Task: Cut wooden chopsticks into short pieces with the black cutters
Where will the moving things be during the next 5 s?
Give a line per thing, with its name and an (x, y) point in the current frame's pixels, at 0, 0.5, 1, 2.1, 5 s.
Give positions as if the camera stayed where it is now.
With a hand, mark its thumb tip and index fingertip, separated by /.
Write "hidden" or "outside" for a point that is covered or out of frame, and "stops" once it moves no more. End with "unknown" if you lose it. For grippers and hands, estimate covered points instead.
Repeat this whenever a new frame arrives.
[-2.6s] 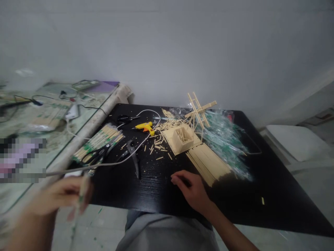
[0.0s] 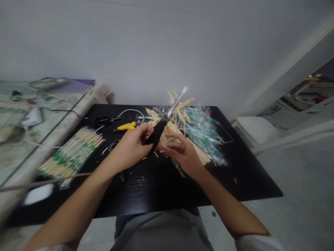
large black-handled scissors: (164, 121) (165, 115) (162, 110) (135, 102) hidden
green-printed chopstick wrapper: (176, 165) (174, 156) (172, 154) (187, 141) (167, 133)
left hand: (162, 144)/(154, 140) (166, 139)/(158, 132) (160, 136)/(154, 129) (138, 126)/(128, 118) unknown
right hand: (163, 149)/(166, 137) (161, 139)/(162, 142) (165, 141)/(161, 145) (170, 115)/(168, 106) (165, 125)/(158, 113)

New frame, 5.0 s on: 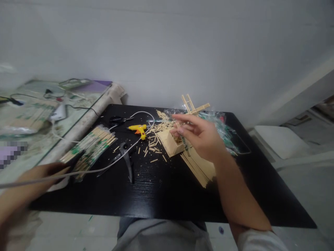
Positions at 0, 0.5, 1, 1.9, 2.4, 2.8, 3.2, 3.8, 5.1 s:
black cutters: (125, 156) (125, 156) (125, 156) (125, 156) (125, 156) (125, 156) (125, 156) (125, 156) (102, 193)
green-printed chopstick wrapper: (180, 138) (171, 159) (170, 166) (186, 148) (233, 155) hidden hidden hidden hidden
wooden chopstick: hidden hidden hidden (152, 121) (144, 121) (162, 151) (164, 162) (202, 162) (190, 155)
wooden chopstick: hidden hidden hidden (152, 123) (142, 122) (160, 151) (164, 164) (160, 170) (160, 170)
right hand: (178, 130)/(172, 117) (170, 151)/(169, 142) (169, 162)/(167, 156) (199, 159)/(198, 159) (240, 153)/(244, 159) (222, 146)/(231, 137) (175, 178)/(171, 171) (200, 161)/(203, 161) (192, 158)/(187, 151)

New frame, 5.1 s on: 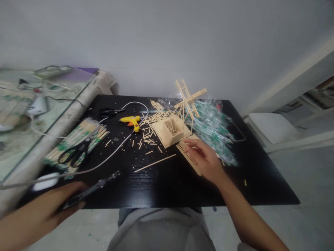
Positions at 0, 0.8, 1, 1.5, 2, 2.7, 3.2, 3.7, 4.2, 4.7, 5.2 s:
black cutters: (93, 190) (161, 99) (163, 103) (167, 105) (168, 105) (166, 105) (168, 107) (169, 109) (168, 108) (165, 105) (163, 104)
wooden chopstick: (186, 145) (186, 95) (185, 98) (185, 101) (185, 102) (182, 103) (182, 104) (182, 108) (180, 108) (178, 101) (176, 100)
left hand: (84, 197)/(93, 189) (153, 118)/(149, 111) (153, 120)/(149, 115) (153, 123)/(152, 117) (151, 123)/(151, 119) (147, 125)/(149, 120) (149, 124)/(150, 120) (147, 126)/(151, 122) (144, 127)/(148, 125) (146, 123)/(148, 118) (145, 122)/(146, 117)
right hand: (188, 148)/(182, 141) (181, 102)/(177, 105) (181, 104)/(179, 113) (183, 106)/(180, 115) (183, 106)/(181, 117) (180, 107)/(179, 112) (182, 106)/(184, 120) (184, 109)/(186, 124) (182, 109)/(180, 122) (178, 111)/(183, 106) (178, 112)/(183, 103)

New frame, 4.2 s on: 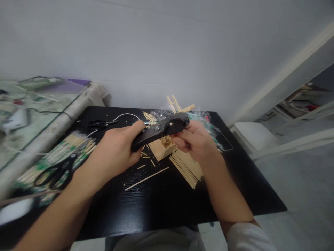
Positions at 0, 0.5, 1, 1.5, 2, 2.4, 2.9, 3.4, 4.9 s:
black cutters: (160, 130) (157, 124) (155, 123) (158, 124) (158, 126) (158, 128) (158, 130) (156, 128) (149, 127)
wooden chopstick: (172, 125) (170, 118) (168, 117) (170, 118) (170, 120) (170, 123) stops
left hand: (137, 142)/(141, 140) (139, 138)/(141, 132) (138, 137)/(139, 132) (139, 139)/(141, 131) (138, 140)/(143, 131) (136, 141)/(142, 134) (134, 144)/(140, 138) (134, 144)/(137, 140) (139, 139)/(137, 141)
right hand: (174, 126)/(173, 138) (170, 127)/(175, 122) (171, 129)/(175, 119) (169, 126)/(173, 125) (171, 126)/(174, 128) (171, 129)/(173, 130) (173, 134)/(174, 136) (170, 130)/(171, 133) (168, 125)/(167, 131)

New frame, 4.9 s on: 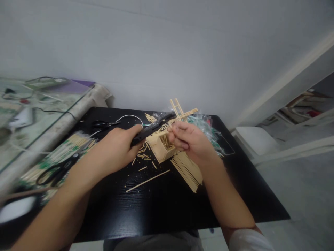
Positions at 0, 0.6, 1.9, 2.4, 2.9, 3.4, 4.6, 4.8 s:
black cutters: (152, 129) (141, 144) (153, 108) (158, 119) (160, 122) (173, 139) (154, 157) (152, 155)
wooden chopstick: (171, 127) (168, 138) (149, 136) (152, 145) (154, 155) (157, 163) (157, 168) (157, 170)
trimmed wooden stick: hidden hidden (180, 173) (176, 168) (178, 167) (159, 176) stops
left hand: (141, 140)/(139, 142) (129, 150)/(128, 150) (149, 134)/(147, 134) (142, 138)/(145, 132) (142, 141)/(146, 135) (153, 150)/(160, 146) (160, 173)/(157, 172) (160, 172)/(157, 171)
right hand: (171, 127)/(170, 134) (160, 136)/(157, 139) (182, 163)/(187, 166) (185, 176)/(180, 173) (184, 169)/(181, 169) (158, 174)/(160, 173) (155, 180)/(152, 179) (155, 180)/(153, 181)

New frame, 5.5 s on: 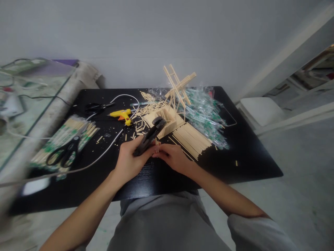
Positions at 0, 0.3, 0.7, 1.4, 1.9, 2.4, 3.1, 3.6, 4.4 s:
black cutters: (150, 136) (150, 137) (149, 141) (151, 143) (141, 133) (148, 135) (149, 138) (149, 139) (152, 142)

